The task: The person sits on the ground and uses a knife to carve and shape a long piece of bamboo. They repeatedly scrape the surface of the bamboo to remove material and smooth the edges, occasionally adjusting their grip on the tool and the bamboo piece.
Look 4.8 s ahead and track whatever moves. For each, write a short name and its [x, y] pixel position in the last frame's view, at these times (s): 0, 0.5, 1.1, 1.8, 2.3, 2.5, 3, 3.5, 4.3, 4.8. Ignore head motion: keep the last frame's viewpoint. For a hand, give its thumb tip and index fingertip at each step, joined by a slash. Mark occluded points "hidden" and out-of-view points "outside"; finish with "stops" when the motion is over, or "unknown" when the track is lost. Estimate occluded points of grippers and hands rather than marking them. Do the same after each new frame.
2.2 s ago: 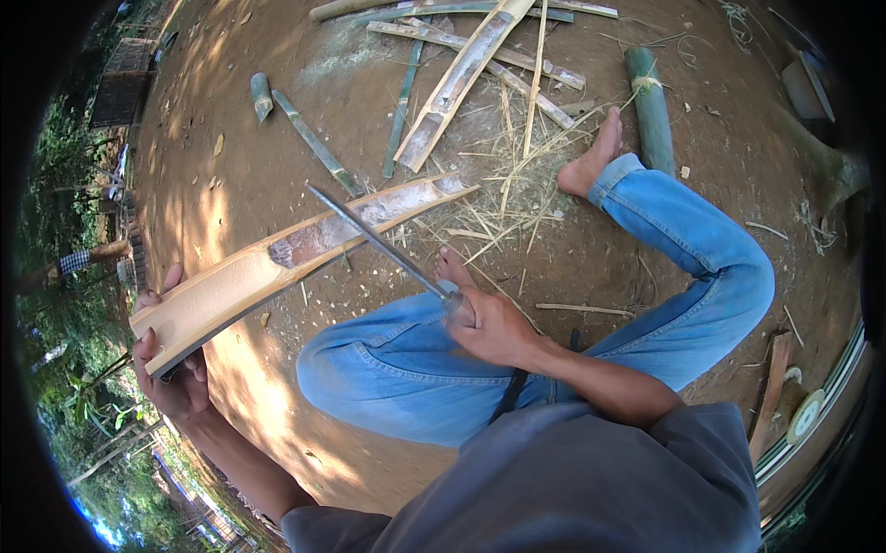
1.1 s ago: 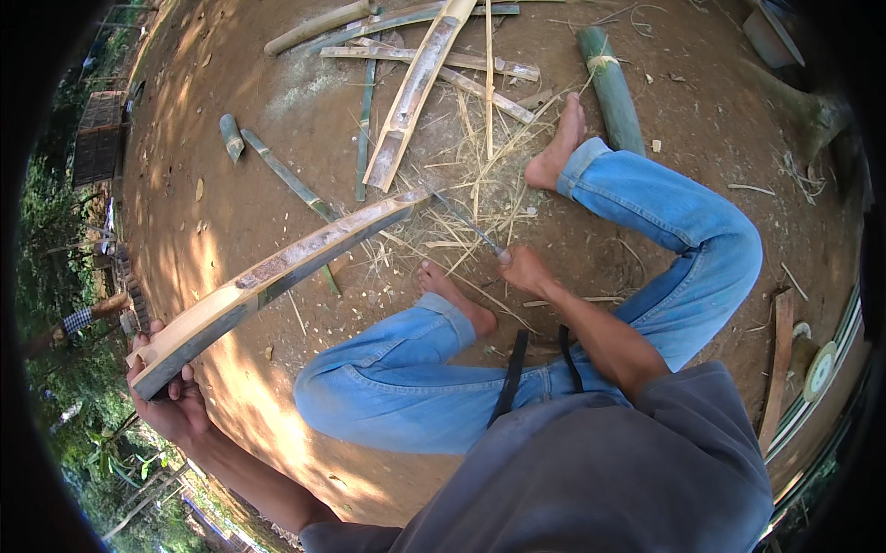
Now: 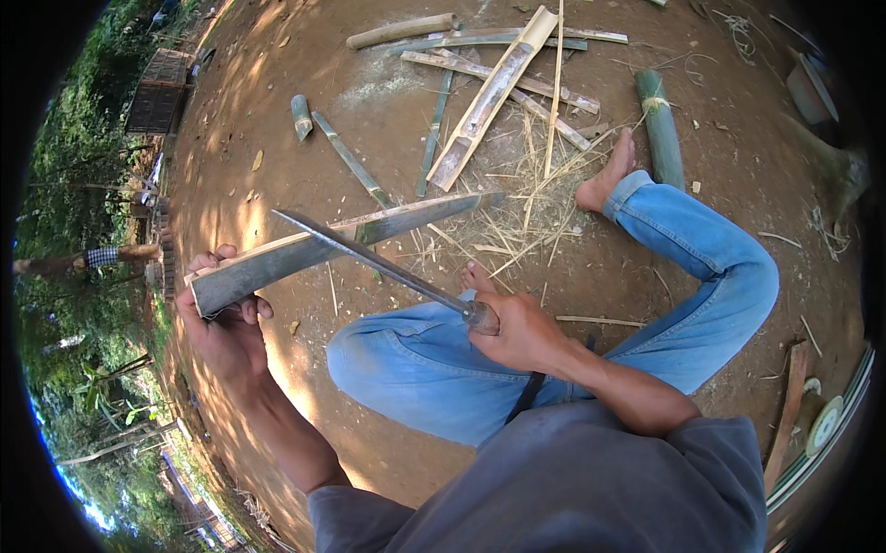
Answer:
long-bladed knife: [385, 267] [526, 232] [531, 254] [510, 261] [510, 261] [510, 261] [514, 254] [557, 280] [390, 242] [487, 219]
split bamboo half: [339, 241] [348, 237] [334, 218] [510, 81] [413, 254] [387, 251] [341, 222] [331, 194] [333, 270] [339, 272]
left hand: [192, 283]/[212, 262] [192, 284]/[212, 264] [221, 228]/[219, 203] [399, 195]/[327, 125] [292, 367]/[266, 336] [261, 334]/[250, 313] [173, 269]/[187, 247] [154, 216]/[167, 196] [173, 345]/[166, 309] [175, 351]/[164, 315]
right hand: [482, 321]/[490, 314] [544, 271]/[552, 276] [527, 281]/[543, 254] [494, 131]/[493, 150] [454, 211]/[446, 217] [441, 212]/[424, 225] [518, 311]/[538, 293] [555, 285]/[562, 309] [454, 293]/[460, 275] [509, 257]/[516, 250]

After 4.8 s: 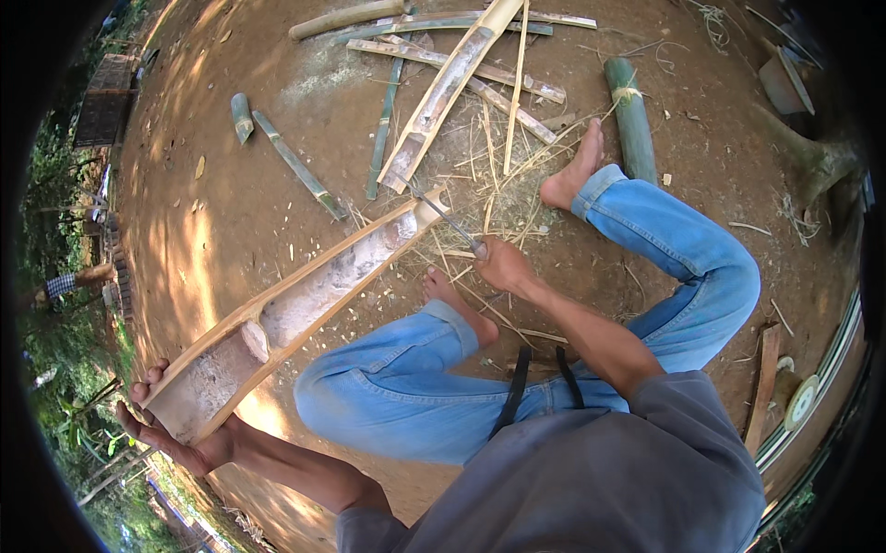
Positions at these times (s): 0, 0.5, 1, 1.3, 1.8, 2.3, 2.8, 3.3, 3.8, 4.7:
long-bladed knife: [450, 224] [339, 271] [377, 255] [381, 256] [404, 237] [425, 217] [416, 219] [431, 209] [454, 215] [471, 232]
split bamboo half: [293, 311] [288, 304] [289, 303] [288, 308] [292, 300] [290, 297] [290, 292] [285, 296] [285, 293] [282, 284]
left hand: [141, 436]/[118, 397] [135, 421]/[124, 386] [134, 417]/[135, 388] [137, 417]/[140, 393] [140, 417]/[141, 394] [136, 410]/[139, 388] [137, 412]/[135, 387] [139, 411]/[138, 386] [134, 404]/[133, 379] [130, 383]/[131, 361]
right hand: [474, 260]/[480, 251] [419, 308]/[423, 289] [433, 307]/[430, 281] [435, 304]/[434, 274] [448, 285]/[453, 272] [455, 264]/[463, 256] [455, 271]/[458, 257] [464, 252]/[470, 246] [480, 247]/[486, 244] [493, 266]/[497, 262]

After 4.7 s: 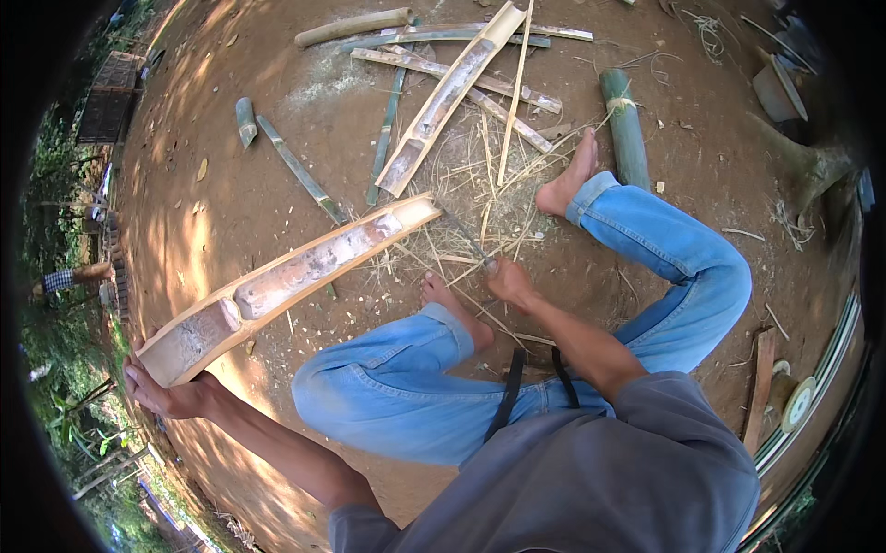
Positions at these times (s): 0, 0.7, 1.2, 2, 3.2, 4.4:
long-bladed knife: [468, 239] [422, 226] [439, 222] [484, 226] [514, 241] [528, 254]
split bamboo half: [284, 283] [282, 285] [287, 287] [289, 290] [257, 268] [324, 174]
left hand: [129, 370]/[132, 350] [132, 374]/[137, 355] [134, 378]/[139, 359] [166, 374]/[155, 364] [255, 377]/[255, 359] [403, 185]/[384, 181]
right hand: [489, 273]/[492, 270] [461, 261]/[467, 259] [476, 252]/[480, 254] [512, 258]/[516, 268] [542, 265]/[551, 274] [555, 292]/[563, 287]

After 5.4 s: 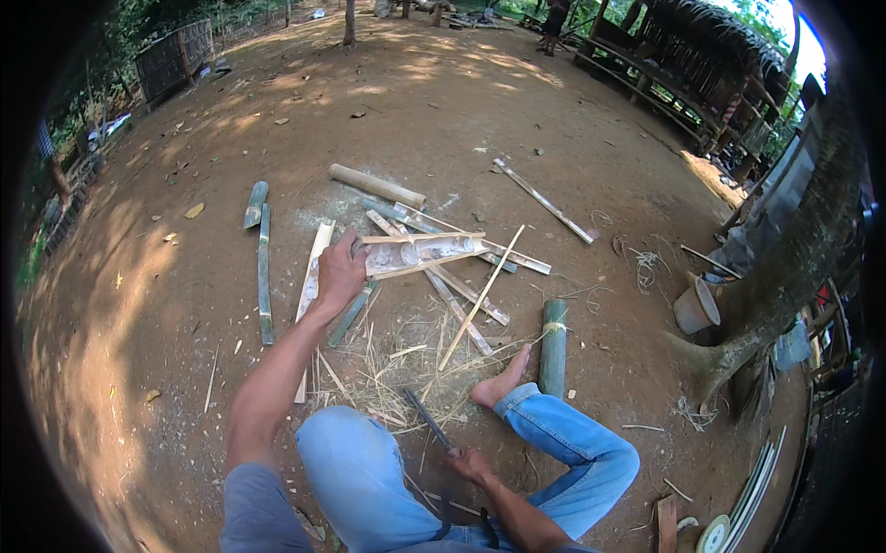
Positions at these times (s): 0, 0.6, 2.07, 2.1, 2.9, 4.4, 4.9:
long-bladed knife: [432, 423] [439, 409] [281, 410] [271, 419] [337, 388] [379, 378] [366, 382]
split bamboo half: [415, 253] [330, 274] [338, 398] [339, 399] [376, 405] [391, 361] [379, 354]
left hand: [364, 247]/[359, 240] [264, 180]/[257, 184] [170, 419]/[173, 374] [173, 422]/[175, 377] [183, 471]/[160, 394] [129, 394]/[143, 319] [115, 380]/[135, 306]
right hand: [446, 458]/[456, 460] [442, 436]/[444, 447] [358, 480]/[363, 462] [360, 476]/[365, 460] [386, 438]/[392, 430] [402, 425]/[403, 419] [402, 422]/[406, 424]

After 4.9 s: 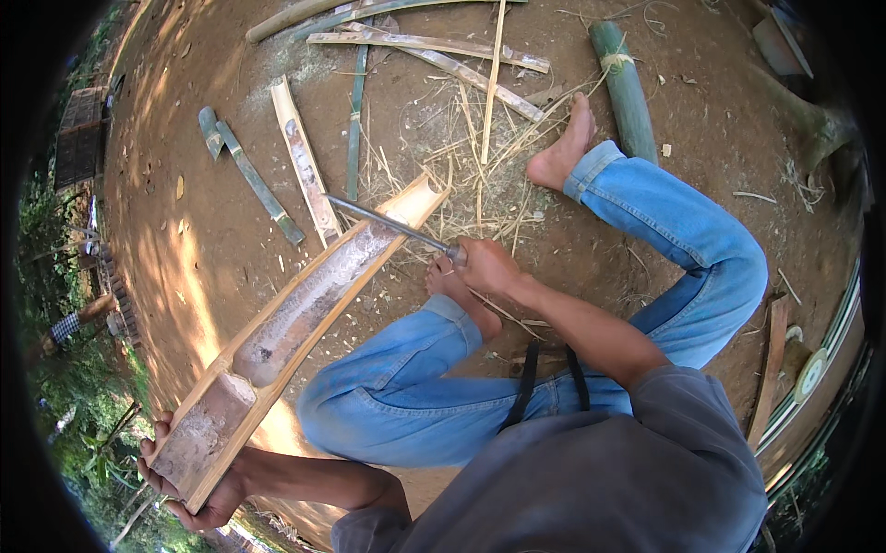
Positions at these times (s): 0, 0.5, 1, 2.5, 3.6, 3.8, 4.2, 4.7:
long-bladed knife: [399, 228] [451, 196] [395, 241] [366, 274] [364, 268] [385, 244] [382, 240] [437, 214]
split bamboo half: [291, 326] [281, 313] [279, 315] [300, 364] [293, 355] [292, 351] [291, 343] [291, 334]
left hand: [178, 507]/[139, 453] [160, 481]/[132, 431] [159, 473]/[132, 424] [219, 529]/[172, 483] [210, 523]/[167, 478] [207, 520]/[165, 474] [197, 512]/[158, 465] [186, 501]/[151, 453]
right hand: [462, 256]/[469, 253] [481, 229]/[487, 227] [452, 280]/[457, 270] [434, 320]/[431, 299] [440, 304]/[442, 281] [448, 288]/[447, 269] [451, 275]/[457, 265] [478, 241]/[482, 238]

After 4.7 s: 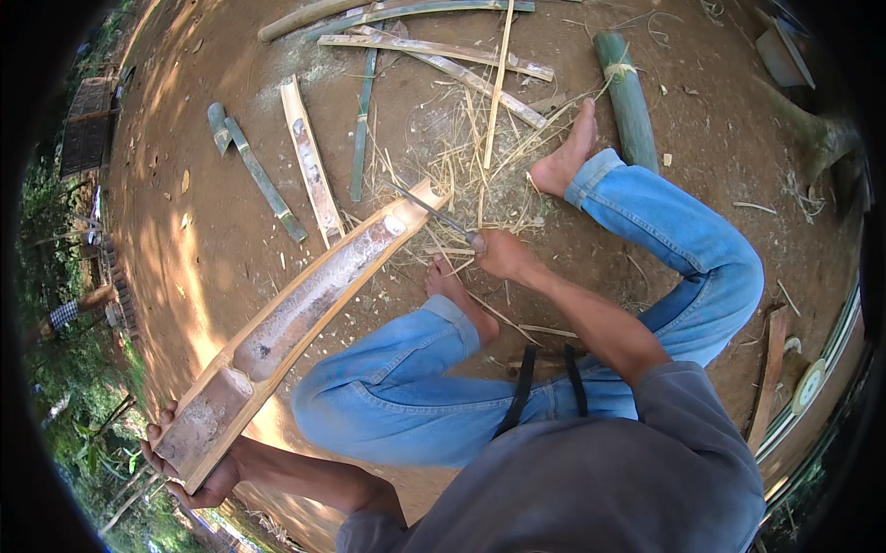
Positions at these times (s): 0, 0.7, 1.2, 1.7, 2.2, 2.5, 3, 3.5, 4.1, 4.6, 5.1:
long-bladed knife: [439, 216] [306, 334] [370, 269] [436, 225] [396, 239] [461, 204] [436, 225] [426, 236] [473, 206] [358, 271] [395, 236]
split bamboo half: [288, 325] [294, 359] [303, 362] [307, 350] [307, 353] [301, 335] [303, 346] [319, 352] [297, 338] [269, 308] [273, 293]
left hand: [171, 486]/[139, 435] [194, 517]/[150, 463] [231, 541]/[178, 494] [231, 541]/[175, 490] [225, 536]/[175, 489] [209, 520]/[163, 472] [214, 522]/[166, 479] [231, 539]/[185, 506] [197, 510]/[153, 462] [131, 441]/[135, 411] [130, 432]/[137, 404]
right hand: [479, 244]/[483, 241] [416, 341]/[408, 319] [457, 317]/[450, 292] [464, 272]/[471, 265] [464, 276]/[468, 269] [477, 249]/[484, 245] [474, 269]/[476, 264] [492, 270]/[497, 265] [504, 236]/[513, 240] [434, 319]/[437, 290] [452, 281]/[465, 276]

